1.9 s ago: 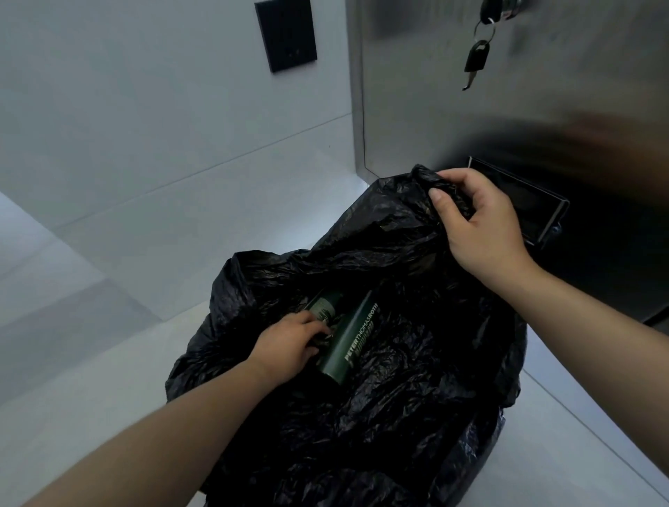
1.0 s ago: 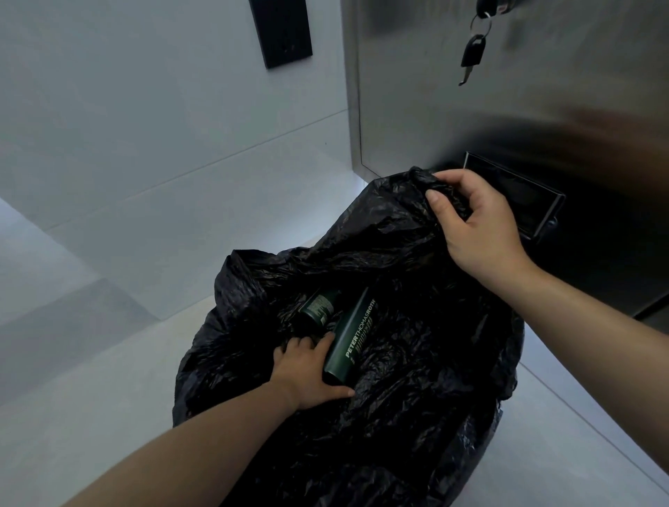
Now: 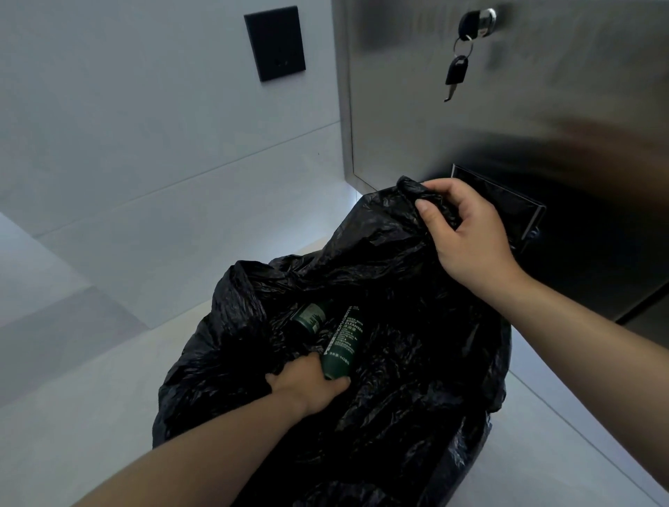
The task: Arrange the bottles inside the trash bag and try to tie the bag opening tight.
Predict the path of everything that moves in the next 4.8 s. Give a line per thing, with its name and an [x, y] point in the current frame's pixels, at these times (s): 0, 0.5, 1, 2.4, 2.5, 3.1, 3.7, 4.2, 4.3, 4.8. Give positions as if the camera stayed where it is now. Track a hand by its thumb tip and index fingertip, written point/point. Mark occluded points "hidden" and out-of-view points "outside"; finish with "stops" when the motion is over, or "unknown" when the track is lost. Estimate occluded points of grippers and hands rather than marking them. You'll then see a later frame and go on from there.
black plastic trash bag: [350, 371] [340, 365] [341, 366] [342, 368] [342, 370] [345, 358] [331, 267] [357, 293] [361, 294] [373, 303]
dark green bottle with white lettering: [343, 341] [319, 316] hidden [348, 320] [348, 320] [348, 320] hidden hidden hidden hidden
left hand: [348, 377]/[320, 367] [319, 323]/[283, 308] [310, 345]/[303, 320] [302, 357]/[290, 317] [299, 362]/[293, 322] [253, 352]/[266, 336] [263, 112]/[270, 107] [315, 133]/[332, 129] [317, 129]/[349, 113] [357, 160]/[378, 155]
right hand: [420, 199]/[418, 188] [407, 200]/[405, 189] [400, 195]/[398, 184] [367, 223]/[364, 209] [369, 223]/[366, 211] [366, 214]/[363, 200] [351, 88]/[345, 77] [368, 173]/[361, 171] [368, 170]/[363, 169] [362, 178]/[354, 167]

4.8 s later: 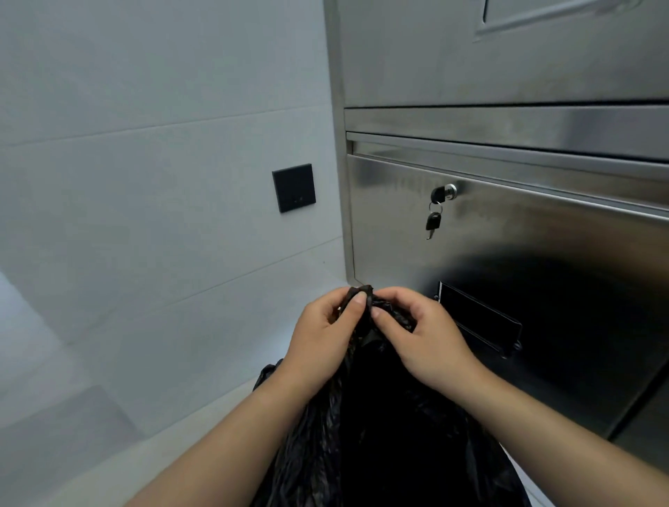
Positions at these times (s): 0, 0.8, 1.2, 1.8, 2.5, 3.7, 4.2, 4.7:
black plastic trash bag: [382, 423] [364, 420] [367, 427] [375, 431] [382, 430] [372, 437] [373, 437] [375, 443]
left hand: [363, 296]/[379, 293] [332, 284]/[343, 279] [349, 293]/[363, 282] [357, 301]/[364, 296] [383, 328]/[378, 305] [350, 318]/[360, 310] [362, 329]/[367, 321] [360, 333]/[372, 331]
right hand: [368, 310]/[361, 303] [371, 315]/[368, 299] [358, 330]/[357, 313] [356, 311]/[361, 314] [372, 291]/[382, 303] [357, 324]/[356, 311] [363, 326]/[369, 320] [371, 334]/[364, 319]

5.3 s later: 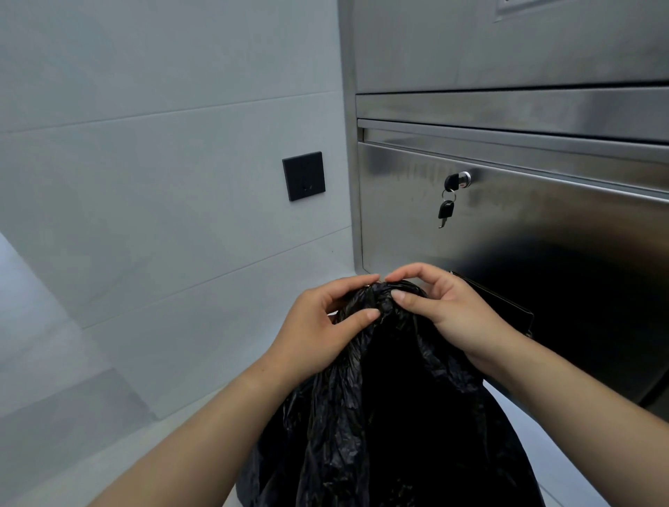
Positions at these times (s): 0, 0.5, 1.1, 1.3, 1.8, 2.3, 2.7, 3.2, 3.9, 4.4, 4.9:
black plastic trash bag: [387, 413] [387, 409] [386, 406] [385, 417] [378, 465] [371, 427] [378, 426] [385, 427] [386, 450] [386, 475] [385, 459]
left hand: [378, 310]/[383, 277] [372, 295]/[372, 295] [359, 294]/[378, 290] [373, 318]/[377, 304] [332, 329]/[335, 333] [329, 265]/[329, 259] [330, 261]/[348, 269] [360, 275]/[383, 284] [346, 283]/[365, 299] [335, 349]/[343, 369] [351, 313]/[360, 333]
right hand: [390, 296]/[385, 283] [373, 313]/[374, 286] [380, 292]/[385, 287] [383, 293]/[382, 288] [416, 305]/[418, 309] [396, 257]/[398, 262] [397, 263]/[388, 271] [390, 270]/[380, 273] [414, 267]/[406, 273] [400, 330]/[397, 343] [391, 324]/[376, 308]

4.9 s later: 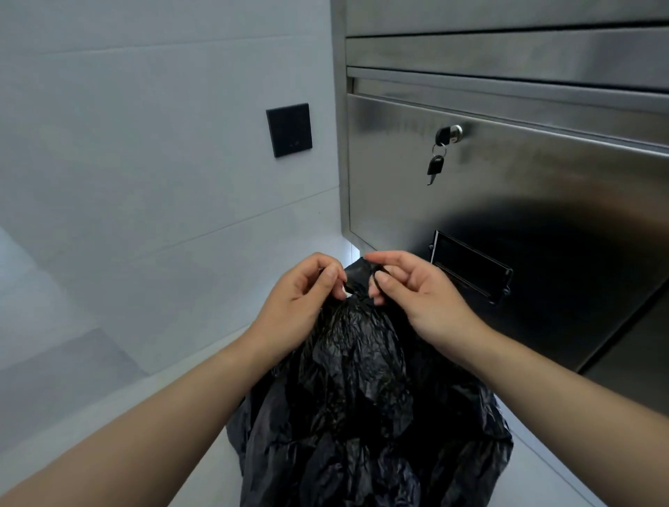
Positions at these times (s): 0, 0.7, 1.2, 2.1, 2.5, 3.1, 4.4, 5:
black plastic trash bag: [368, 397] [370, 391] [365, 407] [372, 412] [372, 400] [351, 420] [346, 403] [358, 406]
left hand: [337, 264]/[347, 284] [335, 237]/[349, 253] [280, 304]/[284, 323] [323, 284]/[334, 299] [343, 287]/[351, 302] [264, 332]/[267, 346] [279, 316]/[273, 325] [300, 300]/[301, 313]
right hand: [376, 276]/[362, 261] [376, 240]/[370, 243] [411, 292]/[406, 296] [383, 300]/[385, 311] [375, 289]/[376, 303] [427, 325]/[429, 333] [407, 333]/[400, 311] [388, 303]/[417, 299]

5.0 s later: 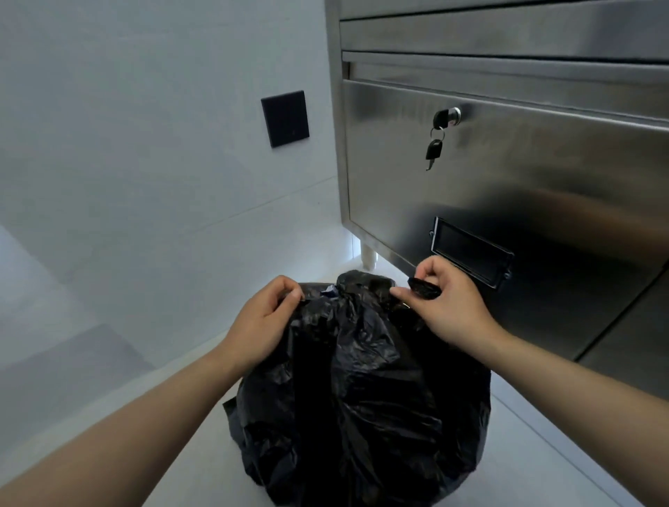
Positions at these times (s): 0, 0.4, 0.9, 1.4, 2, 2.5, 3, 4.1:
black plastic trash bag: [361, 392] [349, 394] [357, 387] [356, 392] [362, 405] [357, 403] [357, 394] [338, 400]
left hand: [300, 290]/[301, 302] [264, 309]/[264, 323] [296, 287]/[326, 290] [339, 318]/[339, 292] [356, 364]/[339, 345] [354, 362]/[337, 339] [360, 340]/[357, 314] [324, 344]/[316, 328]
right hand: [388, 290]/[417, 286] [424, 301]/[458, 293] [397, 271]/[381, 276] [376, 300]/[385, 289] [377, 348]/[380, 314] [369, 377]/[363, 304] [351, 371]/[350, 306] [315, 382]/[305, 325]

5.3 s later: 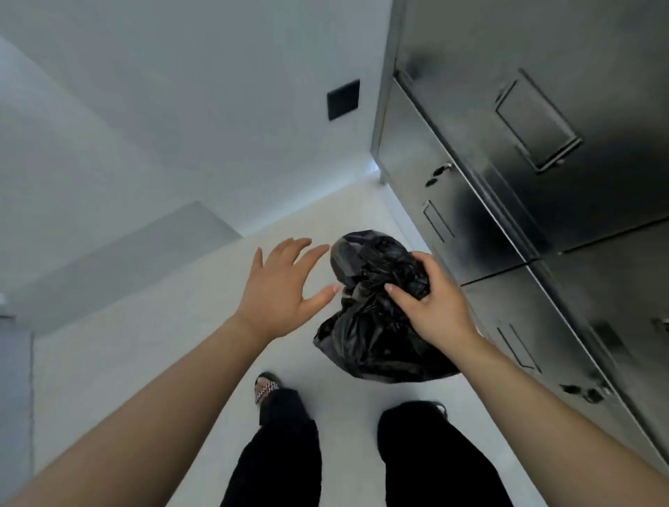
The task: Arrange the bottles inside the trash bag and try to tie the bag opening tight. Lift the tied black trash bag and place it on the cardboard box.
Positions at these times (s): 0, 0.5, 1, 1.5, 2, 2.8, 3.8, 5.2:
black plastic trash bag: [383, 314] outside hidden hidden hidden hidden hidden hidden
left hand: [336, 284]/[326, 245] [425, 370]/[410, 207] unknown
right hand: [384, 288]/[401, 256] [588, 427]/outside unknown

